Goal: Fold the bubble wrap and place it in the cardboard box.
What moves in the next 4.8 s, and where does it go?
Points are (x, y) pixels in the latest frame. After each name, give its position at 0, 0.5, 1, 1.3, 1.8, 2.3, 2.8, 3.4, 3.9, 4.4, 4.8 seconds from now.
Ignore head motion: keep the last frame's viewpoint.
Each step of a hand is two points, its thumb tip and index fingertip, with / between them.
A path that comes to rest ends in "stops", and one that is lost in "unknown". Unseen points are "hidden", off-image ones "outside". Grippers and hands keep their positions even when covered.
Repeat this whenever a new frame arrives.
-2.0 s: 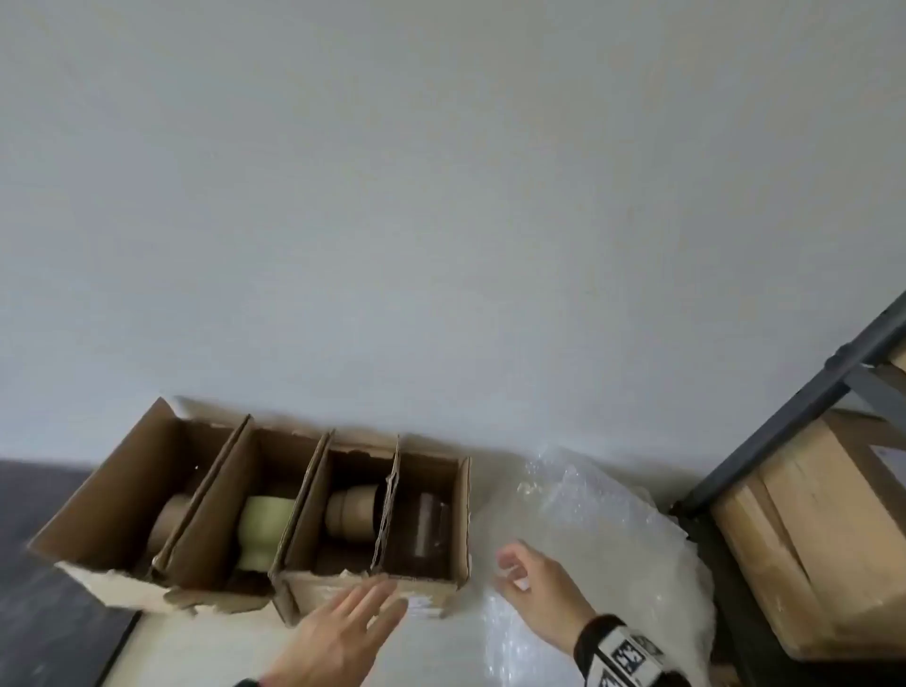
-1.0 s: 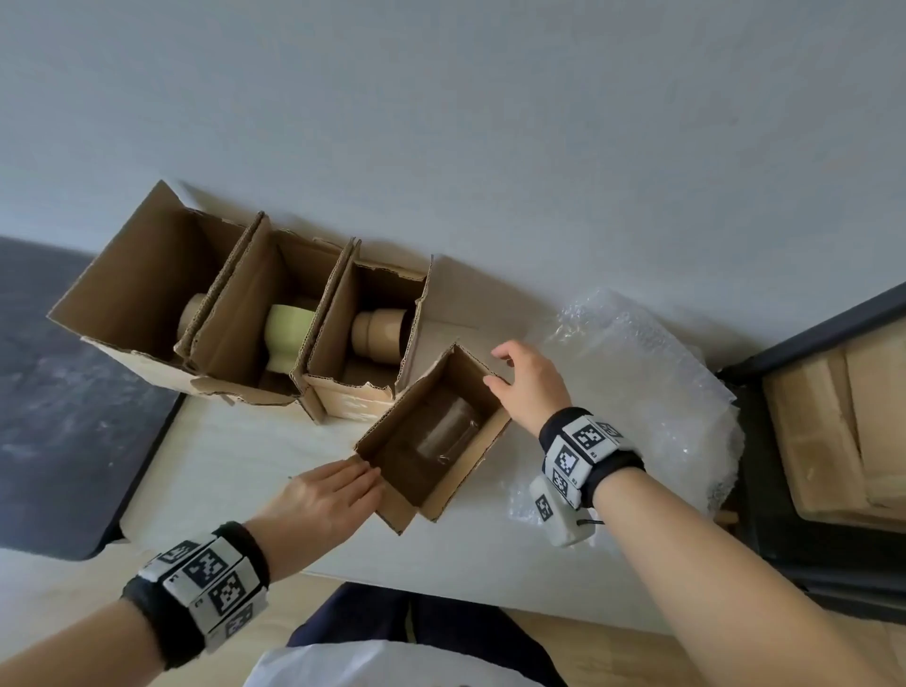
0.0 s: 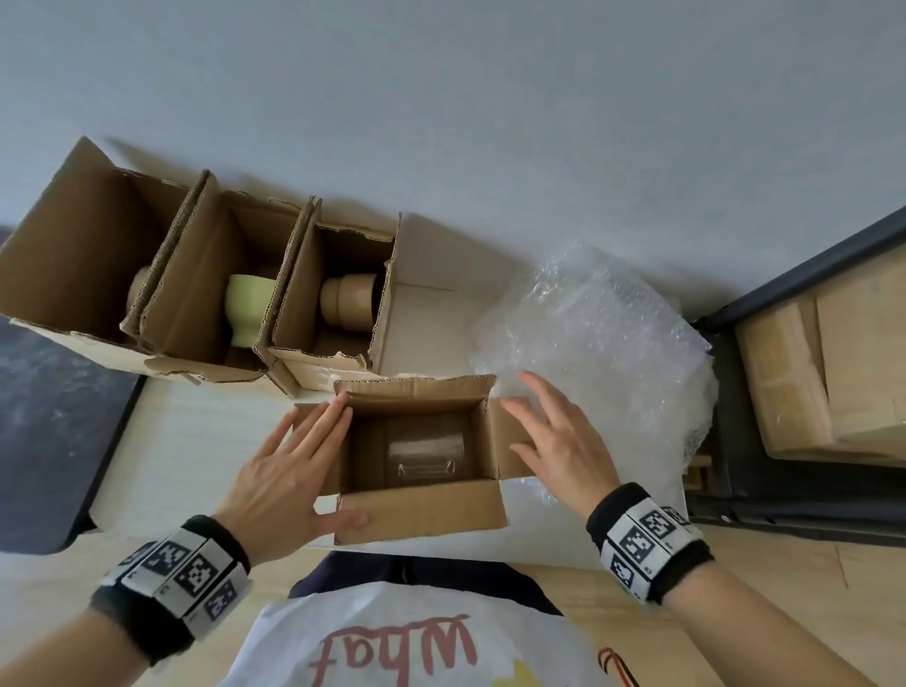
clear glass mug: (426, 452) (426, 452) (413, 453) (404, 453) (419, 452) stops
bubble wrap sheet: hidden hidden hidden hidden hidden hidden (597, 356) (542, 300) (465, 257) (457, 287) (482, 290)
left hand: (371, 511)/(338, 426) (375, 517)/(342, 390) (379, 518)/(342, 406) (386, 521)/(350, 408) (371, 516)/(337, 408) (369, 500)/(336, 396) (380, 463)/(363, 426) (531, 284)/(531, 293) (448, 171)/(449, 187) (353, 233)/(358, 174) (375, 278)/(376, 224)
right hand: (520, 456)/(508, 411) (483, 457)/(471, 429) (446, 470)/(435, 473) (440, 468)/(429, 484) (505, 482)/(494, 431) (558, 395)/(582, 355) (641, 371)/(642, 367) (588, 282)/(591, 267) (540, 283)/(523, 273) (578, 287)/(589, 250) (595, 232)/(600, 235)

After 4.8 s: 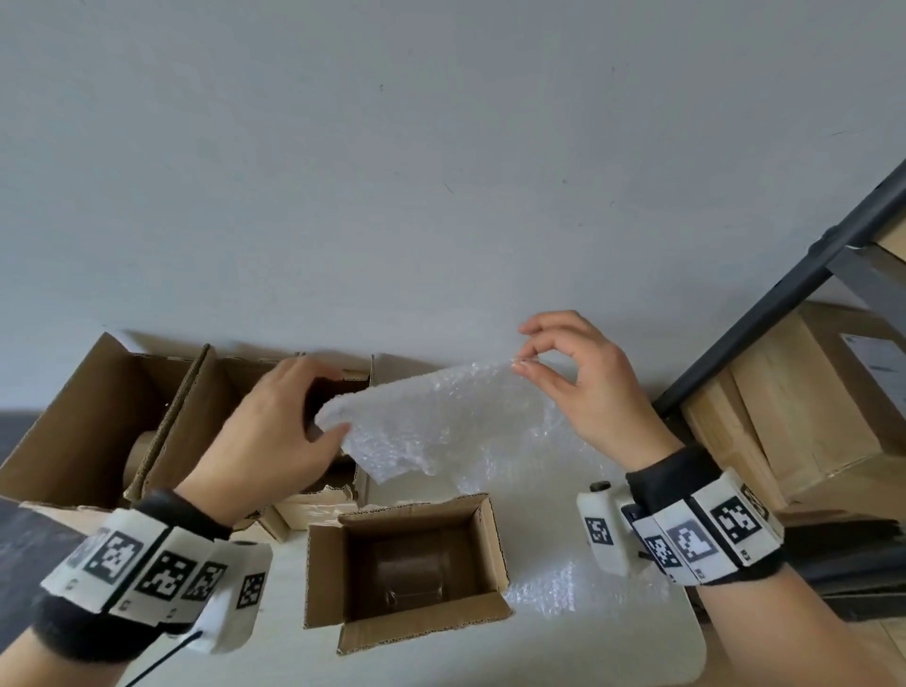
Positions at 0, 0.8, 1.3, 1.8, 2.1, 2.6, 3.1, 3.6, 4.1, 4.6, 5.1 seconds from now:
bubble wrap sheet: (439, 418) (423, 422) (445, 497) (413, 499) (428, 535) (368, 578) (346, 576) (355, 567) (355, 575) (354, 566) (362, 570)
left hand: (352, 420)/(350, 377) (374, 406)/(392, 390) (353, 448)/(368, 444) (381, 486)/(372, 433) (351, 610)/(340, 541) (357, 646)/(331, 547) (358, 643)/(332, 545) (356, 639)/(331, 542) (357, 644)/(332, 548) (361, 670)/(356, 602) (384, 647)/(361, 590)
right hand: (516, 362)/(521, 364) (484, 431)/(464, 412) (488, 458)/(477, 439) (445, 495)/(444, 441) (461, 518)/(459, 477) (400, 546)/(382, 534) (372, 588)/(365, 595) (383, 568)/(367, 529) (379, 592)/(356, 575) (419, 577)/(414, 570) (428, 573)/(431, 586)

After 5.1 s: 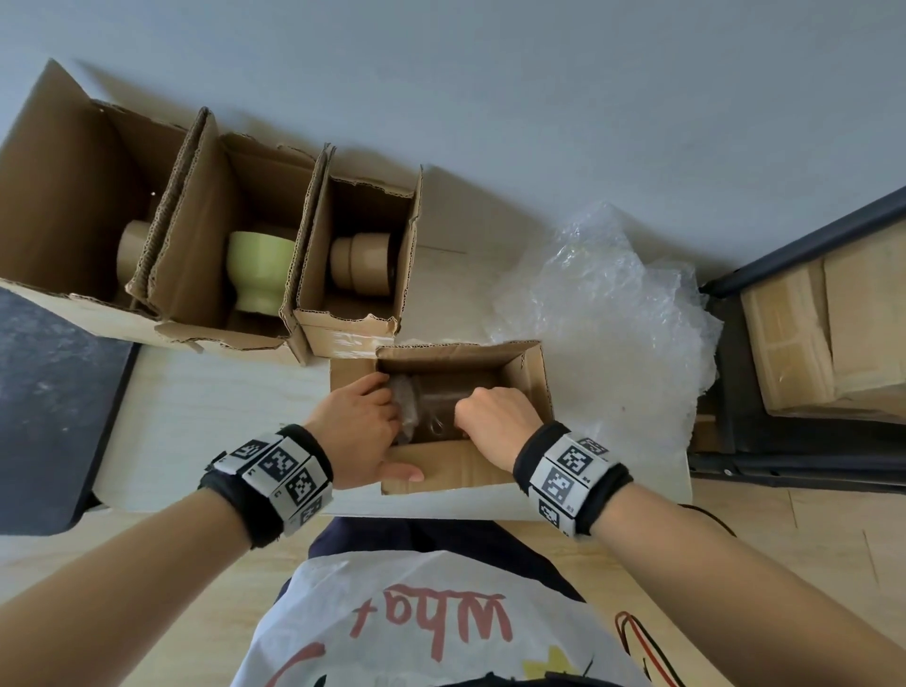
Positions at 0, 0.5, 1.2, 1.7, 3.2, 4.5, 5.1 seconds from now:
bubble wrap sheet: hidden hidden hidden (591, 336) (553, 249) (585, 175) (554, 285)
left hand: (423, 474)/(393, 421) (429, 478)/(399, 421) (429, 473)/(421, 445) (431, 474)/(443, 428) (606, 101)/(605, 147) (521, 151)/(535, 154) (475, 217)/(513, 204)
right hand: (468, 415)/(468, 427) (462, 423)/(459, 429) (592, 349)/(611, 311) (602, 353)/(610, 345) (672, 253)/(625, 254) (678, 165)/(645, 127) (610, 261)/(621, 246)

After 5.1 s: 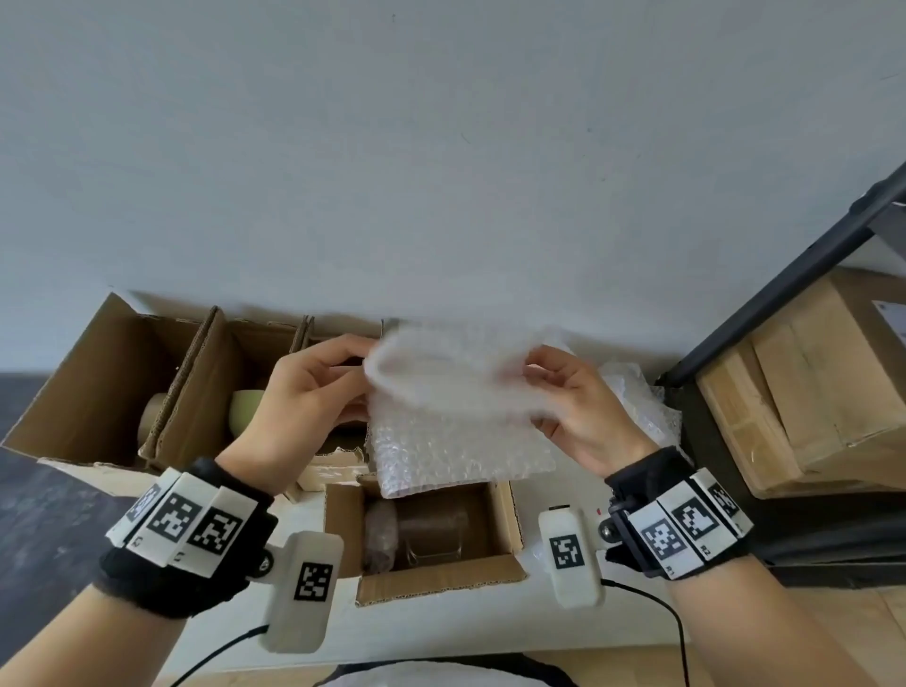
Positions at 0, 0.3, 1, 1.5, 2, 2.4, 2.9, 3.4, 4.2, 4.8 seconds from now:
bubble wrap sheet: (456, 408) (465, 436) (481, 512) (464, 518) (469, 503) (466, 507) (477, 525) stops
bubble wrap sheet with red mark: hidden hidden hidden hidden hidden hidden hidden (559, 456) (550, 392) (447, 385)
left hand: (380, 369)/(401, 358) (403, 404)/(417, 399) (405, 558)/(419, 526) (405, 577)/(414, 560) (404, 578)/(418, 554) (398, 597)/(389, 582) (396, 594)/(388, 580) (405, 582)/(378, 590) (469, 398)/(458, 370) (428, 351)/(442, 313)
right hand: (507, 381)/(498, 373) (537, 376)/(503, 378) (507, 498)/(495, 480) (487, 537)/(474, 516) (459, 529)/(463, 520) (445, 528)/(454, 551) (514, 458)/(510, 450) (565, 458)/(568, 450) (583, 372)/(580, 356) (530, 363)/(532, 338)

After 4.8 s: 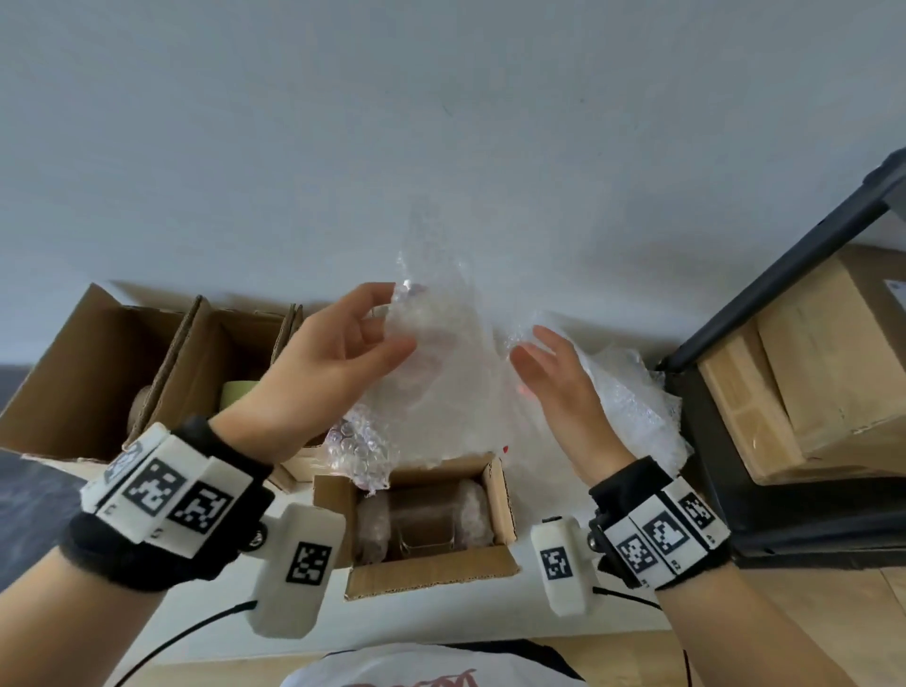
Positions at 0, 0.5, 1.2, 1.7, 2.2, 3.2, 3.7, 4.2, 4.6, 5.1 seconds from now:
bubble wrap sheet with red mark: (432, 375) (413, 367) (390, 402) (400, 433) (398, 420) (387, 516) (398, 510) (407, 514) (405, 510) (391, 515)
left hand: (408, 341)/(423, 301) (324, 332)/(341, 303) (363, 328)/(386, 278) (392, 400)/(390, 367) (365, 382)/(359, 389) (354, 561)/(351, 565) (370, 555)/(374, 550) (396, 537)/(424, 499) (372, 543)/(401, 503) (385, 589)/(387, 555)
right hand: (518, 351)/(524, 324) (527, 347)/(515, 341) (416, 408)/(414, 341) (424, 414)/(415, 393) (432, 399)/(447, 385) (505, 506)/(483, 483) (507, 530)/(495, 504) (502, 524)/(494, 498) (500, 523)/(489, 494) (453, 536)/(396, 508)

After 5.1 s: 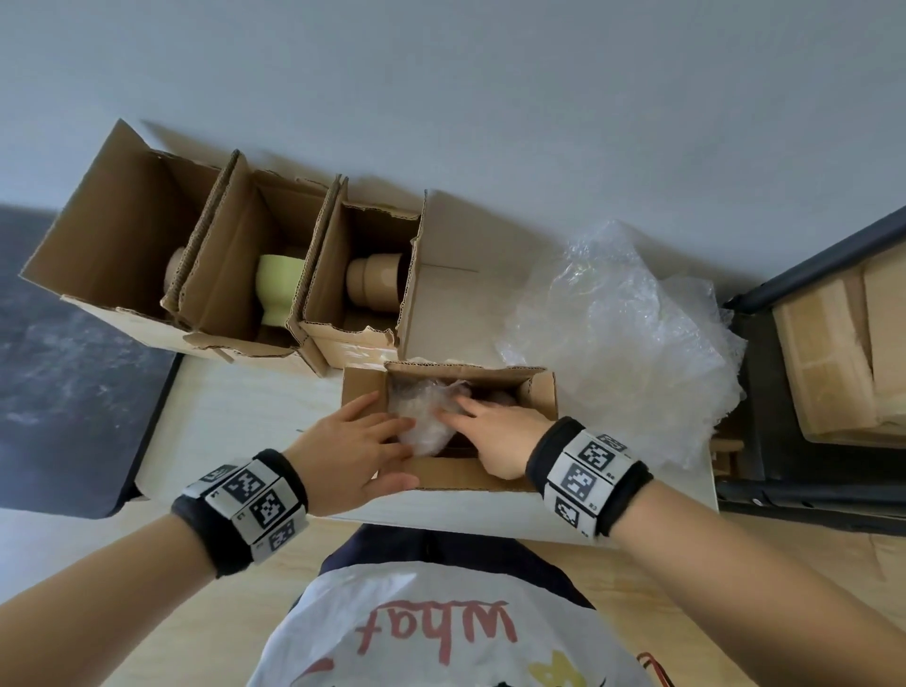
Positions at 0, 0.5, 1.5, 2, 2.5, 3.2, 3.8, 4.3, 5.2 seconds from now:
bubble wrap sheet with red mark: (428, 412) (434, 410) (440, 405) (453, 410) (439, 415) stops
bubble wrap sheet: hidden hidden (599, 318) (647, 285) (607, 221) (558, 281) (588, 185) (565, 213) (499, 294)
left hand: (416, 479)/(416, 449) (416, 463)/(407, 442) (421, 464)/(418, 441) (436, 433)/(444, 430) (559, 202)/(523, 92) (513, 156)/(547, 175) (572, 273)/(567, 149) (544, 234)/(529, 205) (457, 167)/(456, 192)
right hand: (484, 442)/(429, 408) (511, 375)/(480, 356) (643, 346)/(643, 344) (759, 277)/(753, 269) (788, 176)/(765, 166) (681, 247)/(682, 177) (624, 142)/(646, 177) (612, 114)/(593, 138) (529, 249)/(530, 191)

